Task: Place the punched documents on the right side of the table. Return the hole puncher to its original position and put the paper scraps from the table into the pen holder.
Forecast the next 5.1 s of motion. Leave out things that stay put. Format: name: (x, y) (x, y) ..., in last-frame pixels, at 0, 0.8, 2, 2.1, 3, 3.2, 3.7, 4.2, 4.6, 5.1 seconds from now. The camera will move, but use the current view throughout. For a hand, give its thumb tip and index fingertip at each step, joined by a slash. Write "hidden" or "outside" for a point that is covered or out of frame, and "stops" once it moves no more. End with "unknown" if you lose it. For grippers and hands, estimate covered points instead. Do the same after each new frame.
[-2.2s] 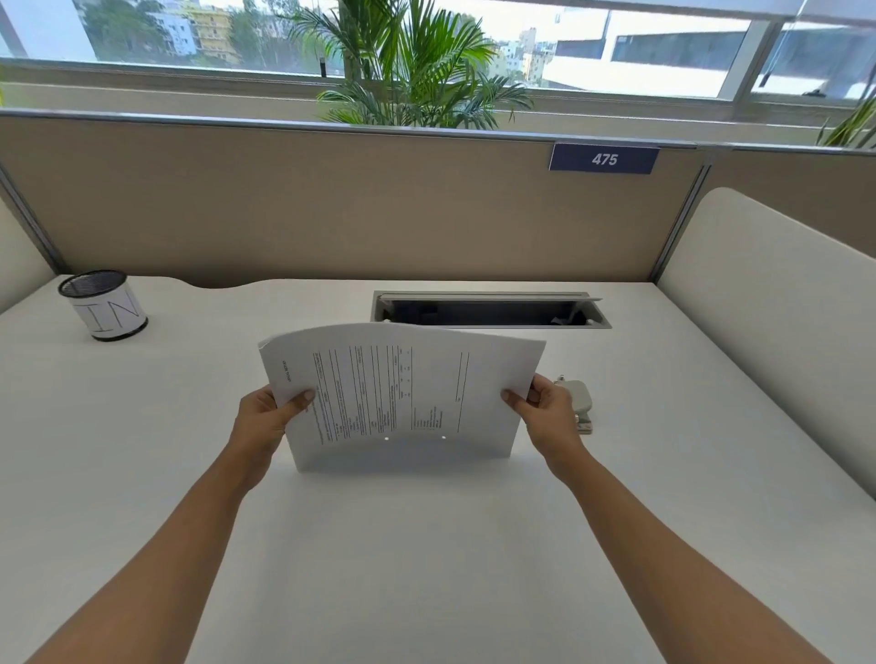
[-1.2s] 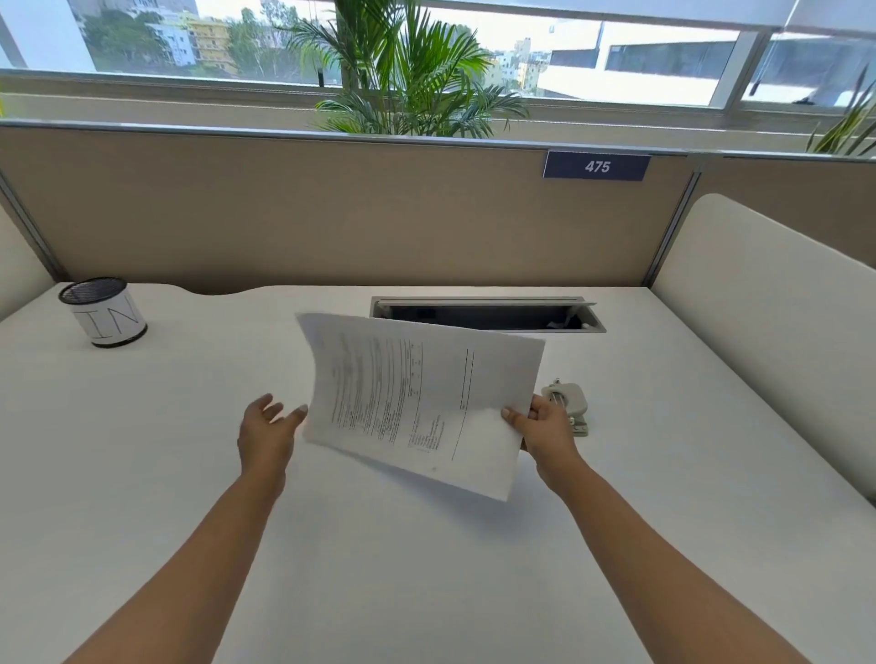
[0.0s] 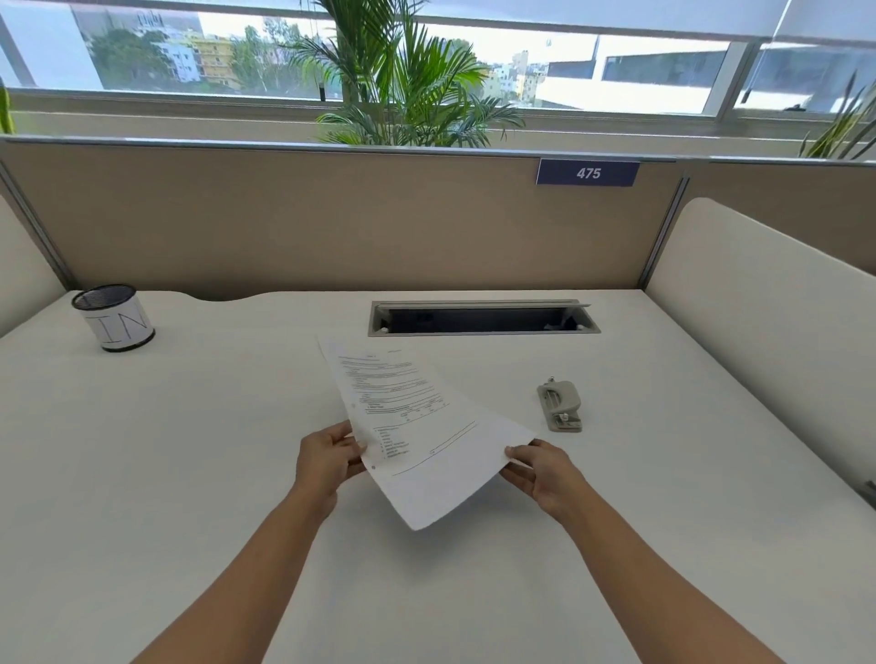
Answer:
punched printed documents: (422, 429) (424, 417) (646, 368) (657, 371) (665, 365) (665, 364) (665, 366) (670, 361) stops
left hand: (362, 450)/(365, 426) (347, 446)/(346, 424) (597, 378)/(590, 360) (609, 379)/(603, 362) (624, 373)/(620, 362) (626, 365)/(635, 358) (636, 363)/(630, 366) (626, 358)/(615, 360) (559, 374)/(561, 376) (436, 434)/(437, 436)
right hand: (505, 454)/(505, 442) (504, 444)/(497, 434) (732, 388)/(723, 379) (738, 388)/(730, 380) (703, 385)/(712, 376) (703, 385)/(712, 376) (703, 385)/(711, 377) (691, 383)/(696, 376) (649, 410)/(648, 401) (557, 440)/(561, 431)

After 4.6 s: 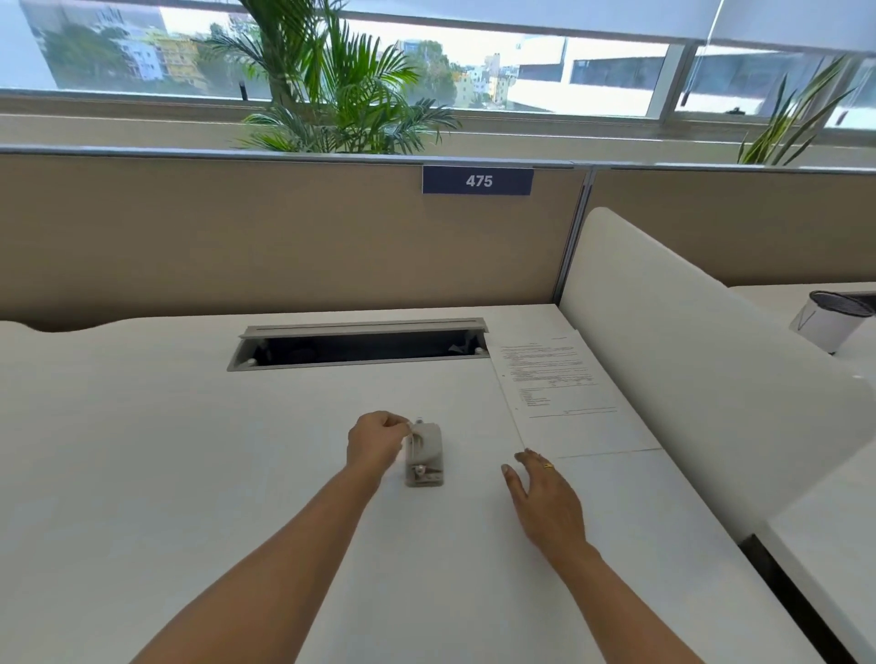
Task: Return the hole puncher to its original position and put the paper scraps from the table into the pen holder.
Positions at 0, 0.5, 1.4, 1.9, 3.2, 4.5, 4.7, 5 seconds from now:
gray hole puncher: (424, 453) (424, 453) (414, 457) (421, 456) (294, 473) (269, 482) (283, 472) (300, 480)
left hand: (407, 424)/(409, 426) (234, 514)/(236, 516) (182, 513)/(176, 491) (214, 500)/(191, 470) (266, 467)/(279, 458) (257, 471)/(271, 451) (257, 452)/(277, 453) (278, 476)/(289, 468)
right hand: (508, 465)/(517, 448) (382, 515)/(401, 497) (400, 469)/(429, 451) (416, 453)/(416, 468) (290, 501)/(280, 497) (250, 506)/(263, 462) (303, 477)/(292, 448) (315, 489)/(310, 461)

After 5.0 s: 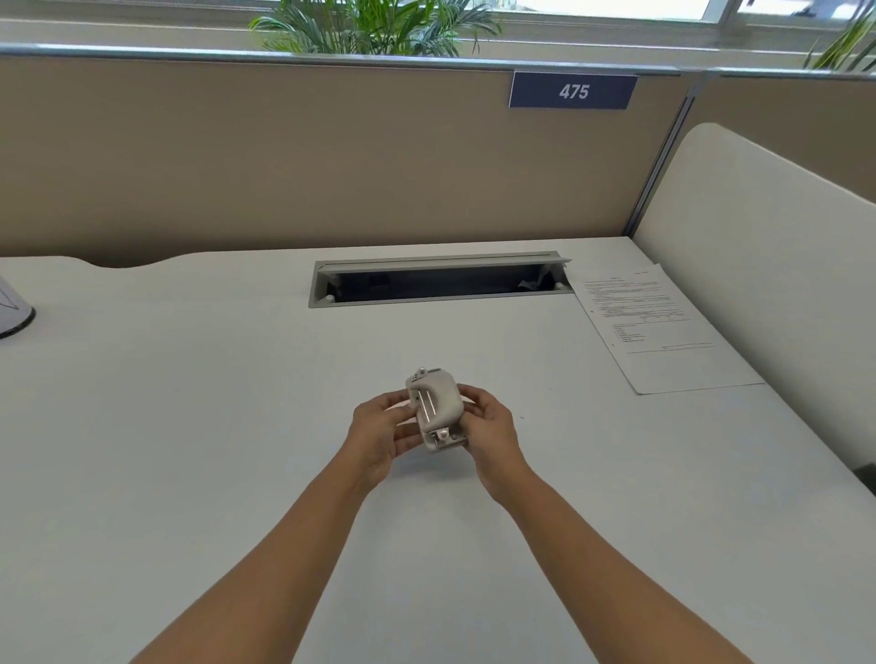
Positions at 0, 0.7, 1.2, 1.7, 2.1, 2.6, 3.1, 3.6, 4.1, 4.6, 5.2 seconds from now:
gray hole puncher: (437, 408) (478, 385) (579, 365) (578, 369) stops
left hand: (419, 404)/(424, 397) (437, 387)/(437, 379) (405, 396)/(386, 368) stops
right hand: (455, 416)/(446, 390) (462, 405)/(490, 373) (565, 383)/(598, 361) (565, 379)/(580, 356) (555, 422)/(542, 416) (563, 424)/(548, 400) (532, 399)/(526, 394) (514, 418)/(523, 416) (500, 403)/(503, 393) (484, 396)/(489, 395) (491, 389)/(492, 377)

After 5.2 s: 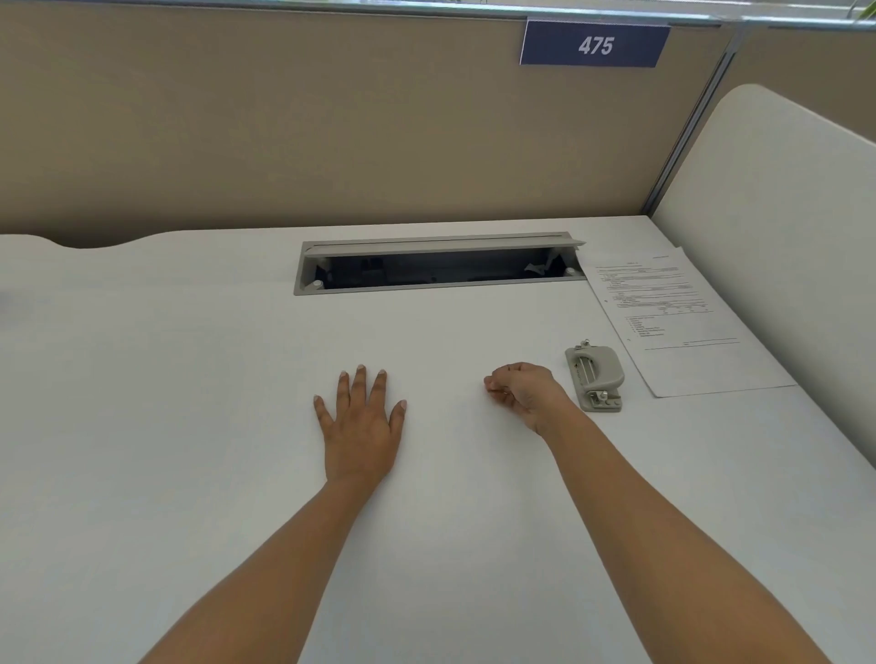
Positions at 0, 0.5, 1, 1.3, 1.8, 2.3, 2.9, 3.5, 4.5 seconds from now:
tiny white paper scraps: hidden hidden hidden (494, 378) (494, 384) (478, 396) hidden hidden hidden
left hand: (400, 398)/(378, 368) (399, 402)/(377, 367) (398, 404)/(377, 368) (398, 403)/(377, 368) (400, 399)/(378, 369) (372, 415)/(342, 383) (107, 463)/(81, 427) outside outside
right hand: (492, 390)/(493, 378) (473, 384)/(477, 380) (482, 378)/(483, 380) (497, 383)/(493, 375) (493, 400)/(484, 377) (478, 404)/(475, 397) (260, 459)/(268, 452) outside outside

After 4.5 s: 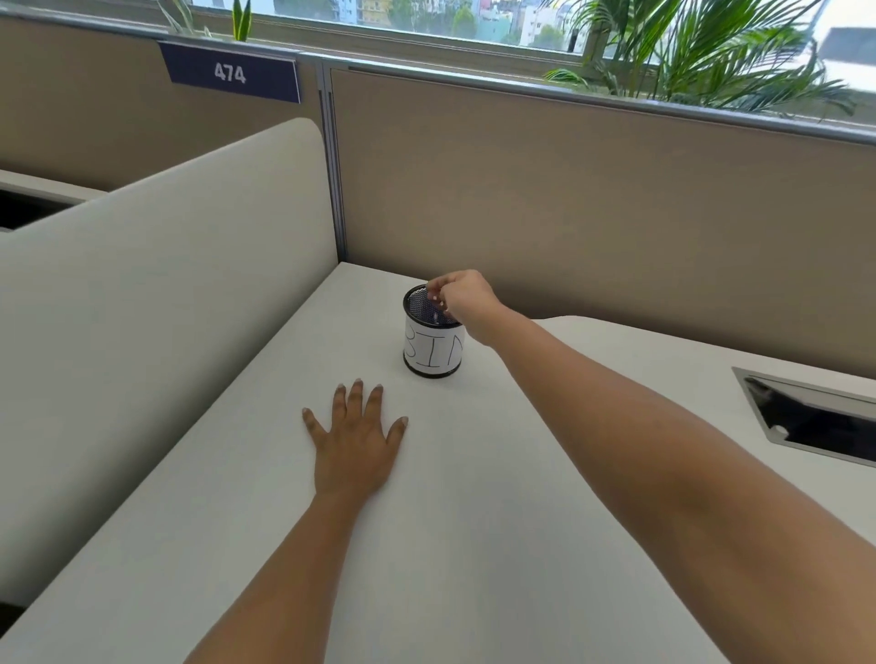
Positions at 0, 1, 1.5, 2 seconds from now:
right hand: (450, 298)/(422, 297) (447, 299)/(440, 290) (454, 291)/(439, 283) (422, 286)/(432, 275)

